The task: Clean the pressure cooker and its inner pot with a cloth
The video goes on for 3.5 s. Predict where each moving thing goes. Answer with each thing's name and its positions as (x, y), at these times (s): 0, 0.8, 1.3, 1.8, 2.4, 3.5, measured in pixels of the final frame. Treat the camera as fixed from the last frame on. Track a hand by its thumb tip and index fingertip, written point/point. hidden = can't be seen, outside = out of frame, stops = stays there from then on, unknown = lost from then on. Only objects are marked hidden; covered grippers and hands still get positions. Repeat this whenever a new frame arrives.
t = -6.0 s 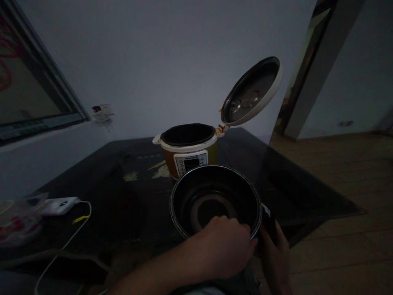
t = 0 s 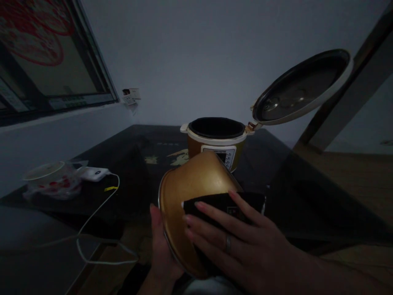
gold inner pot: hidden (197, 208) (200, 210) (202, 213) (210, 227) (210, 205)
black cloth with white edge: (222, 220) (190, 198) (194, 197) (191, 206) (190, 182) (195, 206)
right hand: (215, 254)/(188, 236) (177, 221)/(162, 208) (184, 219)/(171, 197) (184, 238)/(166, 220) (190, 189)/(172, 184) (176, 236)/(165, 213)

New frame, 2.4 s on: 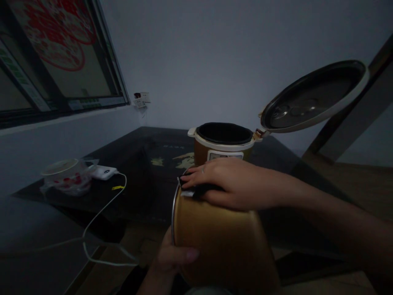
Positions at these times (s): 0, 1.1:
gold inner pot: (218, 234) (218, 211)
black cloth with white edge: (200, 187) (203, 211)
left hand: (194, 256)/(202, 219) (177, 207)/(187, 205)
right hand: (200, 193)/(181, 187) (185, 240)/(174, 215)

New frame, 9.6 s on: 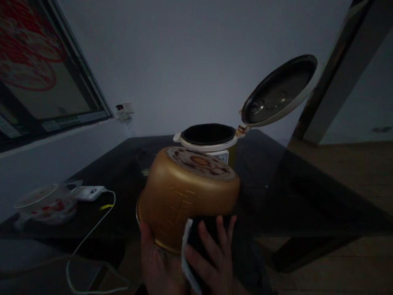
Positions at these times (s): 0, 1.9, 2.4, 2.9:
gold inner pot: (189, 201) (197, 217) (179, 216) (160, 215)
black cloth with white edge: (206, 246) (267, 217) (204, 224) (206, 230)
right hand: (184, 290)/(177, 252) (269, 233)/(255, 202) (189, 253)/(177, 216) (193, 256)/(186, 226)

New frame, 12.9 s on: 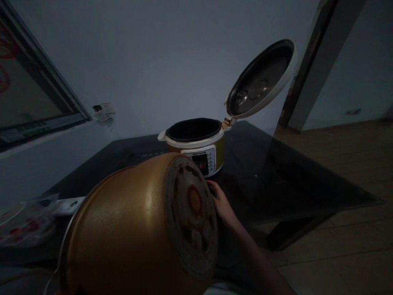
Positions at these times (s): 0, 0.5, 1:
right hand: (206, 191)/(205, 182) (247, 224)/(237, 209) unknown

